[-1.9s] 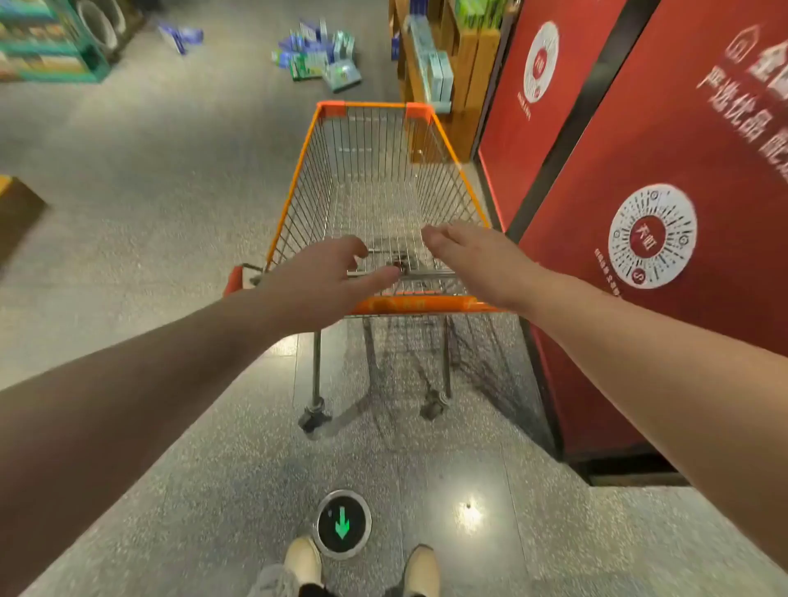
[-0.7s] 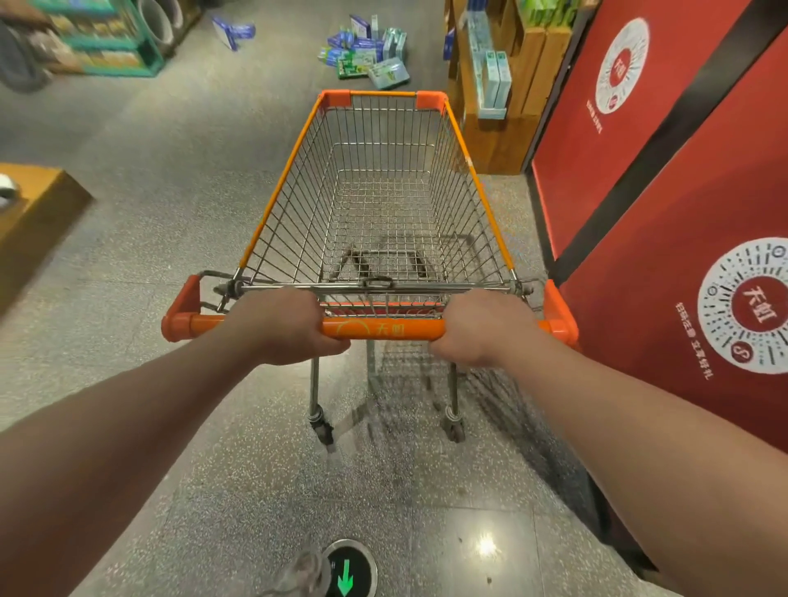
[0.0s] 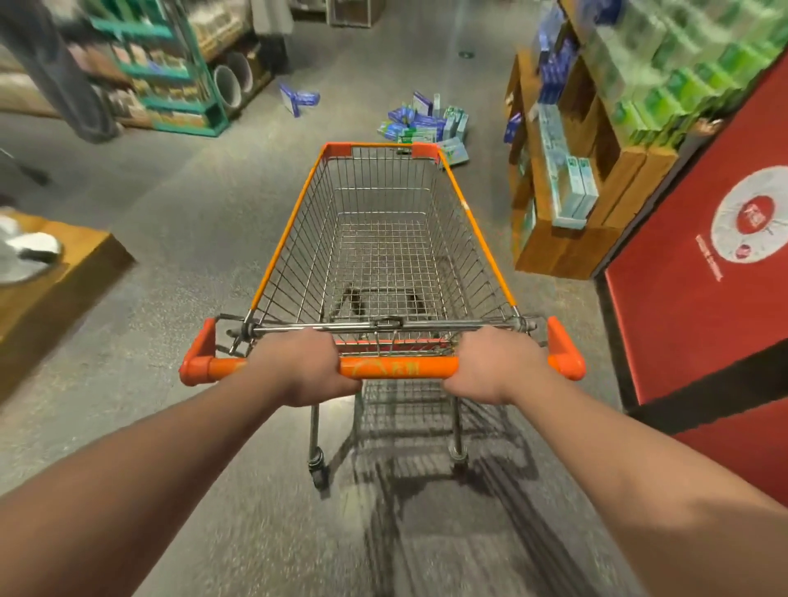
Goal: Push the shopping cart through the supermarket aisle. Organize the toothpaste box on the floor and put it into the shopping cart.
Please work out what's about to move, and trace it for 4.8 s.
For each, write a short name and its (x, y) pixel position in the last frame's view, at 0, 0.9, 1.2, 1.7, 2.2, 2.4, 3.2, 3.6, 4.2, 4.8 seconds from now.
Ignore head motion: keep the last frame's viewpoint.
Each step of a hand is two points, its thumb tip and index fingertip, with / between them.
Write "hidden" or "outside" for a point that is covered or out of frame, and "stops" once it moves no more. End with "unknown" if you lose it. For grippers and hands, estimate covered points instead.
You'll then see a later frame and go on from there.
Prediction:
orange-trimmed wire shopping cart: (383, 259) (335, 111) (325, 84) (315, 54) (310, 42) (311, 40) (316, 46) (311, 51) stops
left hand: (361, 380)/(323, 370) (317, 114)/(300, 121) (302, 75)/(284, 77) (292, 34)/(276, 35) (278, 11)/(263, 11) (273, 5)/(259, 1) outside/(257, 1) outside outside (414, 3)/(411, 8)
right hand: (447, 379)/(472, 371) (361, 112)/(370, 116) (338, 71)/(349, 76) (322, 32)/(331, 29) (304, 9)/(312, 10) (298, 4)/(306, 5) (293, 3)/(302, 3) outside outside (427, 3)/(434, 6)

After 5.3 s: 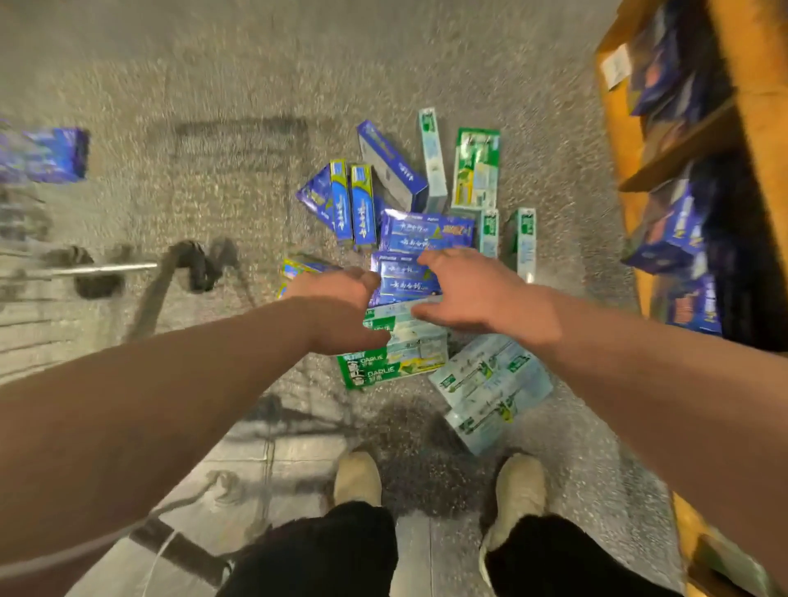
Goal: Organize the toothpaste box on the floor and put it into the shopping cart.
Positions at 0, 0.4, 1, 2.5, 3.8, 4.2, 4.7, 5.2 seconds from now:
pair of green and white toothpaste boxes: (395, 346) (395, 346) (398, 352) (393, 338) hidden hidden outside outside
left hand: (395, 331)/(381, 278) (387, 348)/(377, 291) (387, 380)/(387, 324) (368, 360)/(369, 318) unknown
right hand: (411, 310)/(421, 254) (405, 345)/(397, 285) (431, 358)/(400, 310) (413, 354)/(405, 311) unknown

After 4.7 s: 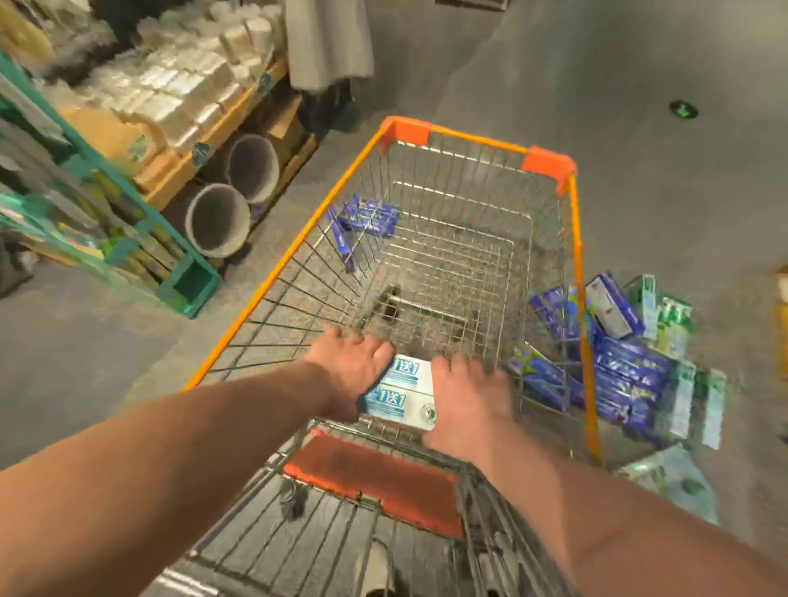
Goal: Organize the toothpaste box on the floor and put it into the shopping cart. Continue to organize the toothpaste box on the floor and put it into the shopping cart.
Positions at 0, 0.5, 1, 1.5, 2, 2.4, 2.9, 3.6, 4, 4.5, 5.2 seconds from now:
pair of green and white toothpaste boxes: (401, 393) (392, 417) (393, 428) (401, 412) (399, 419) (397, 430) (399, 428) (427, 446) stops
left hand: (365, 400)/(384, 344) (370, 416)/(382, 374) (370, 456)/(383, 384) (374, 427)/(381, 383) (374, 438)/(386, 383) (366, 452)/(383, 398) (389, 453)/(389, 395) (731, 482)/(677, 346) outside outside (705, 512)/(671, 475)
right hand: (425, 433)/(439, 362) (420, 422)/(423, 400) (411, 466)/(422, 403) (414, 434)/(427, 392) (425, 447)/(431, 397) (428, 455)/(428, 411) (402, 445)/(426, 389) outside/(786, 382) outside outside (718, 509)/(701, 472)

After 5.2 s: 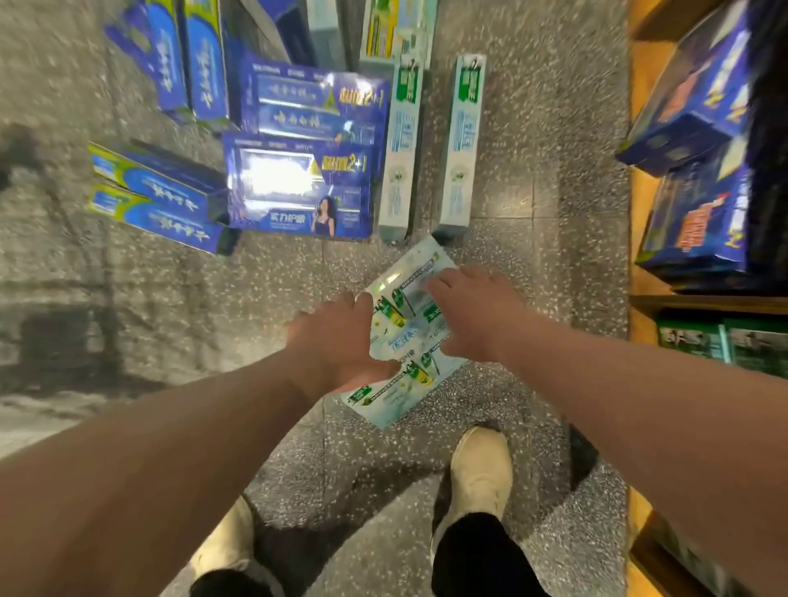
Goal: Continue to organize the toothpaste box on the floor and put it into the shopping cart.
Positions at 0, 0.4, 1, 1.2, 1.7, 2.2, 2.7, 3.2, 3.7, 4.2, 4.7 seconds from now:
pair of pale blue toothpaste boxes: (404, 335) (403, 333) (409, 333) (415, 338) (442, 355) (422, 358) (408, 353) hidden hidden hidden hidden
left hand: (403, 368)/(367, 310) (410, 371)/(367, 296) (423, 368)/(368, 308) (432, 380)/(384, 312) (438, 412)/(409, 342) (416, 393)/(382, 329) (379, 387)/(362, 312) unknown
right hand: (442, 346)/(425, 282) (437, 345)/(407, 294) (444, 346)/(422, 315) (456, 356)/(439, 326) (467, 364)/(444, 298) (456, 353)/(433, 298) (443, 357)/(430, 301) unknown

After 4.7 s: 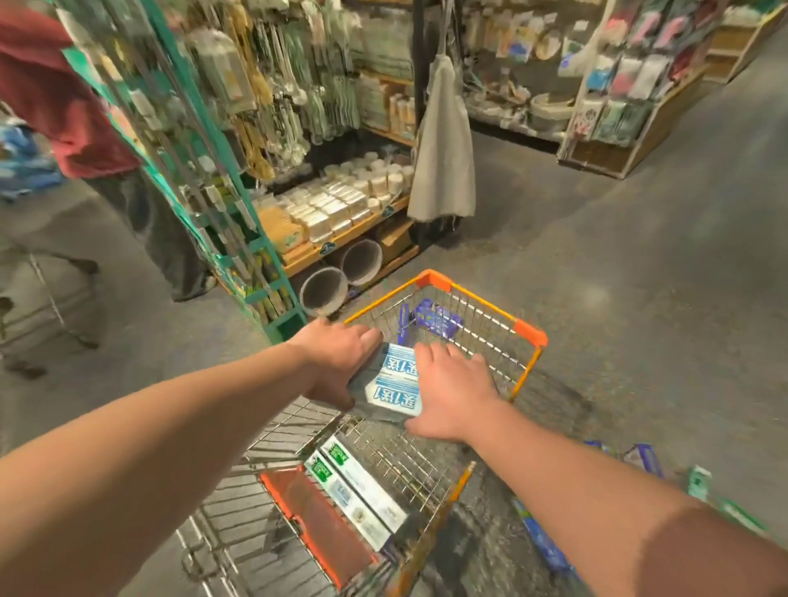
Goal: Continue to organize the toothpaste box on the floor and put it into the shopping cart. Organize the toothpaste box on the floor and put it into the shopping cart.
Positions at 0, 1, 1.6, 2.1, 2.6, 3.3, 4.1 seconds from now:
pair of pale blue toothpaste boxes: (394, 382) (389, 455) (382, 460) (382, 460) (380, 454) (378, 500) hidden
left hand: (365, 406)/(373, 346) (368, 445)/(389, 422) (363, 465)/(389, 425) (358, 461)/(389, 424) (366, 458)/(386, 414) (386, 420)/(379, 355) outside
right hand: (402, 422)/(421, 351) (383, 475)/(406, 441) (378, 478)/(395, 446) (386, 481)/(397, 445) (374, 465)/(397, 434) (433, 435)/(454, 383) outside

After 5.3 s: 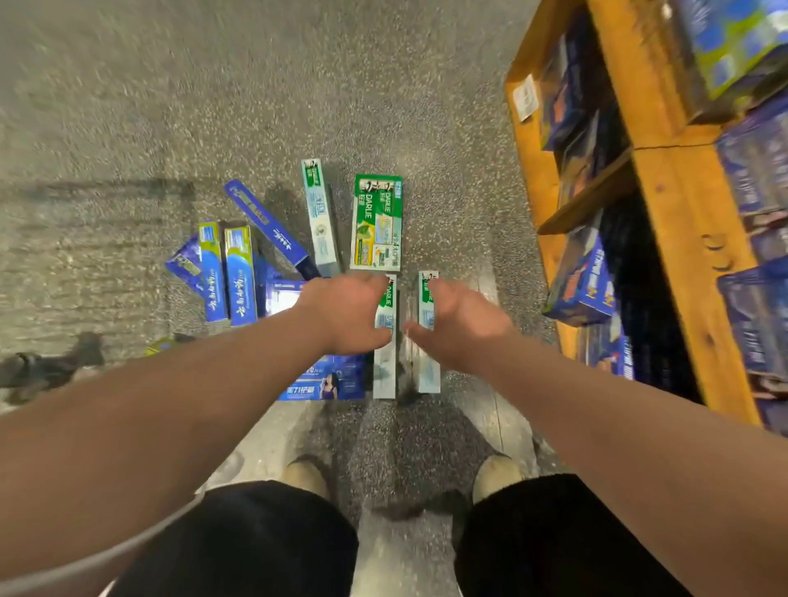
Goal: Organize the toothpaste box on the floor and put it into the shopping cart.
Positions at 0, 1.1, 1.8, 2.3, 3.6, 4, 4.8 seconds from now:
pair of pale blue toothpaste boxes: (408, 335) (407, 339) (411, 334) (435, 344) hidden hidden hidden
left hand: (388, 329)/(375, 289) (400, 332)/(386, 303) (425, 340)/(385, 297) (433, 371)/(420, 328) unknown
right hand: (404, 318)/(435, 286) (411, 348)/(433, 327) (419, 344)/(419, 336) (437, 359)/(421, 301) unknown

